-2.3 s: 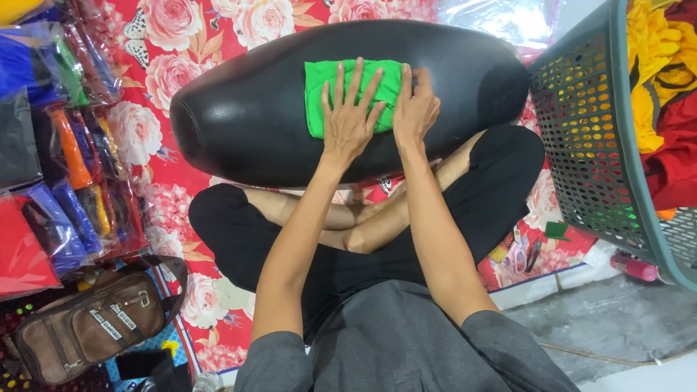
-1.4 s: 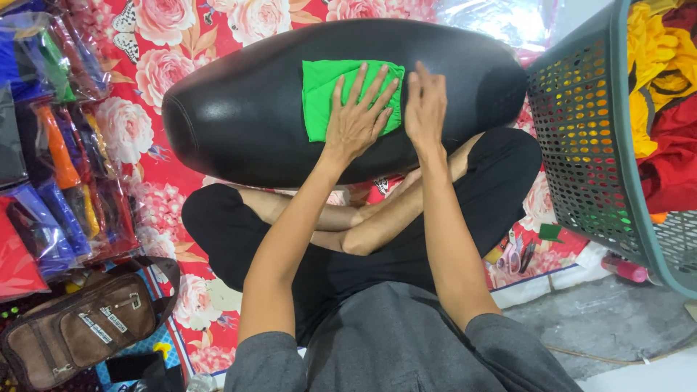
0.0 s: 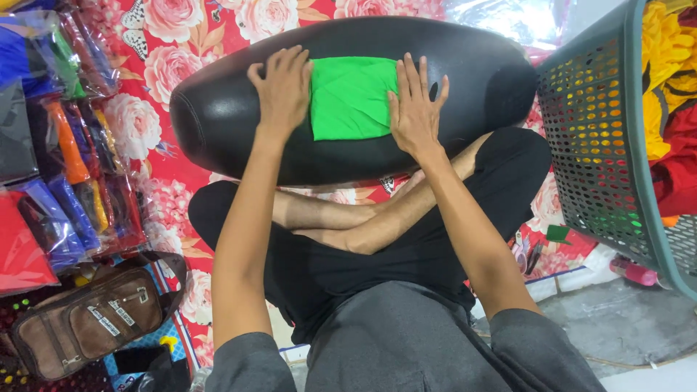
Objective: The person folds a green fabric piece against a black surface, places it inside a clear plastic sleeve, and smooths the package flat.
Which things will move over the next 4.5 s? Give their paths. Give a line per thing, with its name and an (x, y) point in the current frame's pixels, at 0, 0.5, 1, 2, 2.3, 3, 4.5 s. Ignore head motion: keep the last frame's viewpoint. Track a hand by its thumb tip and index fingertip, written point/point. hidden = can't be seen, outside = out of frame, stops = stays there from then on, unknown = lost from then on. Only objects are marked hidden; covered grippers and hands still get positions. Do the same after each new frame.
green fabric piece with black trim: (355, 98) (355, 97) (353, 96) (353, 124) (354, 130) (378, 99) (375, 103)
left hand: (315, 66)/(311, 52) (296, 55)/(301, 58) (390, 140)/(397, 93) (400, 87)/(378, 87) (386, 85)/(355, 91) (346, 53)/(328, 86) (358, 86)/(359, 52)
right hand: (391, 92)/(399, 60) (392, 93)/(399, 61) (402, 94)/(404, 57) (390, 106)/(386, 94) (395, 118)/(387, 113) (415, 123)/(410, 117) (409, 129)/(404, 124)

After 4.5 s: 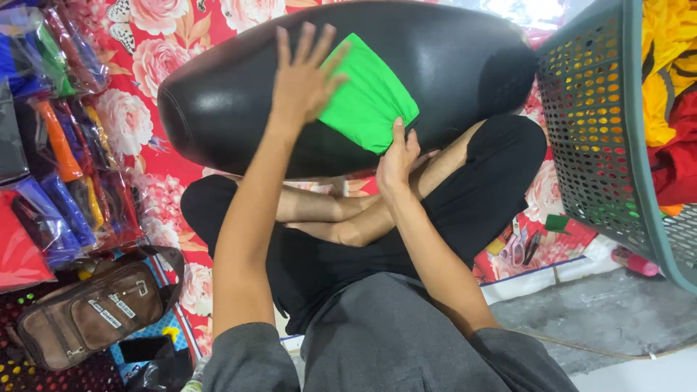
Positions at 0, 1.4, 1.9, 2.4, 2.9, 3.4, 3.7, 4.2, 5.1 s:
green fabric piece with black trim: (367, 95) (342, 107) (344, 101) (342, 95) (357, 113) (354, 118) (377, 145) (391, 164) (364, 198)
clear plastic sleeve: hidden hidden hidden hidden outside outside (278, 65) (276, 75) (278, 69)
left hand: (348, 77)/(348, 42) outside (456, 1)/outside unknown
right hand: (402, 121)/(398, 116) (388, 135)/(386, 136) (387, 137)/(384, 142) (386, 130)/(382, 131) (389, 129)/(386, 126) (395, 127)/(401, 127) (414, 145)/(417, 141) (429, 161)/(428, 154) (393, 175)/(388, 166)

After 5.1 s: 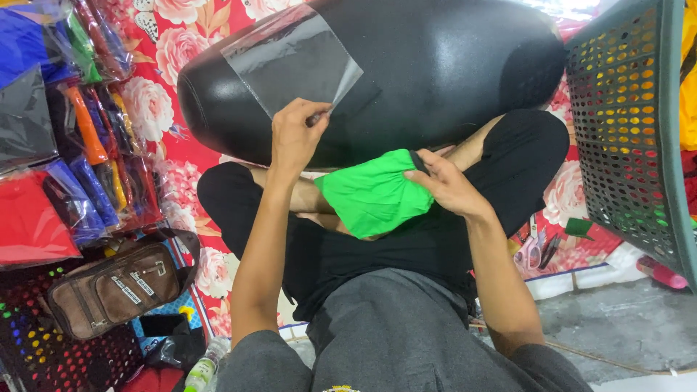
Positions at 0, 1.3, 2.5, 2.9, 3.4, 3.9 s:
green fabric piece with black trim: (374, 194) (344, 188) (370, 203) (387, 191) (369, 179) (372, 186)
clear plastic sleeve: (292, 61) (306, 74) (334, 68) (348, 74) (350, 87) (404, 96)
left hand: (326, 117)/(331, 109) (328, 125)/(338, 117) (363, 115)/(361, 116) (356, 122)/(357, 122) (344, 139)/(338, 131) (351, 151)/(353, 140)
right hand: (405, 172)/(400, 162) (346, 164)/(340, 146) (394, 175)/(382, 163) (399, 182)/(392, 157) (382, 167)/(376, 151) (383, 180)/(374, 164)

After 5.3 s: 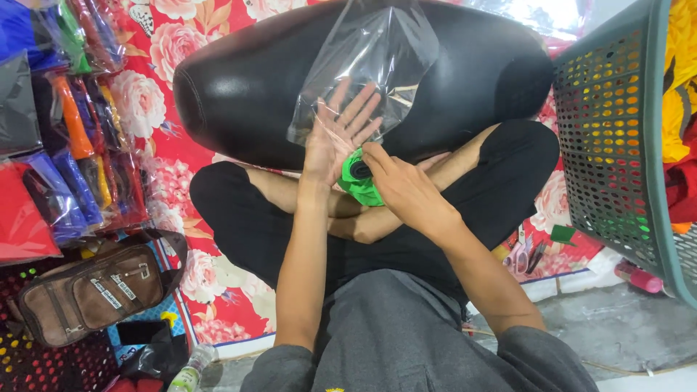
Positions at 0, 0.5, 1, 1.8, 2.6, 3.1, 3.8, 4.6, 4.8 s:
green fabric piece with black trim: (360, 180) (359, 177) (372, 190) (377, 150) (375, 125) (379, 124) (385, 120) (387, 125) (385, 128)
clear plastic sleeve: (366, 74) (341, 66) (344, 76) (319, 100) (324, 106) stops
left hand: (314, 99)/(348, 78) (288, 100)/(325, 72) (282, 103)/(314, 75) (250, 123)/(291, 104) (342, 173)/(300, 164) (325, 167)/(317, 162) (295, 163)/(294, 162) (285, 150)/(312, 153) (305, 157)/(309, 160)
right hand: (380, 175)/(369, 157) (379, 175)/(370, 156) (395, 177)/(389, 164) (404, 120)/(399, 104) (408, 105)/(404, 101) (413, 103)/(409, 101) (419, 103)/(413, 104) stops

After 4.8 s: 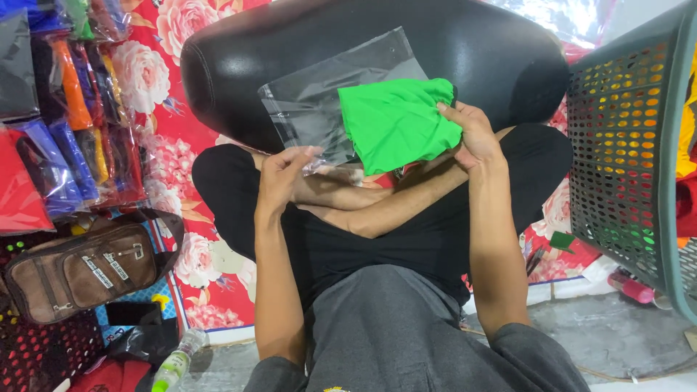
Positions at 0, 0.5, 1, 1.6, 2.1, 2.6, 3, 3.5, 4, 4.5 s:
green fabric piece with black trim: (399, 123) (404, 114) (406, 112) (404, 66) (411, 49) (514, 88) (445, 160) (442, 138) (425, 138) (419, 123)
clear plastic sleeve: (340, 95) (345, 83) (348, 90) (353, 105) (329, 74) (354, 52) (363, 45) (358, 48) (355, 50) (356, 33)
left hand: (316, 148)/(319, 151) (295, 132)/(301, 118) (310, 146)/(321, 145) (331, 134)/(334, 138) (337, 128)/(338, 127) (395, 116)/(401, 111) (390, 102)/(406, 92) (381, 121)/(415, 91) (386, 116)/(409, 106) (366, 102)/(375, 64)
right hand: (436, 103)/(432, 104) (441, 95)/(437, 95) (444, 92)/(440, 93) (450, 46)/(439, 44) (457, 35)/(447, 31) (562, 113)/(564, 100) (487, 158)/(495, 143) (480, 144)/(484, 136) (462, 144)/(464, 136) (454, 132)/(456, 126)

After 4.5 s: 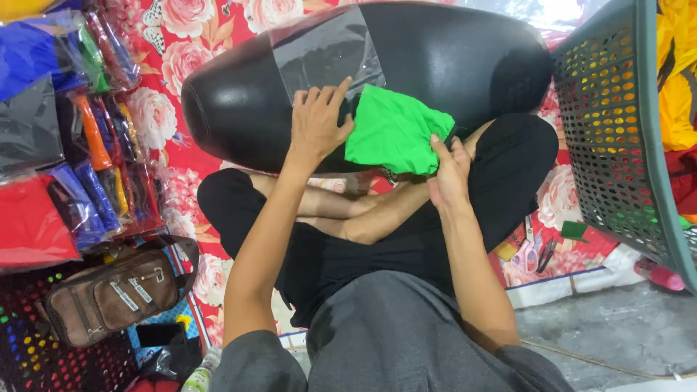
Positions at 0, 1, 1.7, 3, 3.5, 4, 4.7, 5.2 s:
green fabric piece with black trim: (399, 131) (397, 200) (375, 196) (404, 147) (402, 138) (402, 136) (404, 135) (401, 129)
clear plastic sleeve: (327, 57) (340, 64) (336, 83) (326, 82) (323, 80) (323, 85) (330, 79) (331, 82)
left hand: (346, 117)/(348, 82) (360, 123)/(371, 115) (354, 117)/(370, 107) (366, 134)/(377, 120) (363, 137)/(363, 116) (348, 164)/(343, 159) (348, 156)/(348, 155) (356, 159)/(357, 159)
right hand: (432, 135)/(435, 128) (429, 181)/(427, 164) (386, 176)/(382, 159) (441, 149)/(444, 140) (436, 145)/(440, 140) (438, 140)/(440, 136) (440, 145)/(443, 139) (436, 149)/(439, 145)

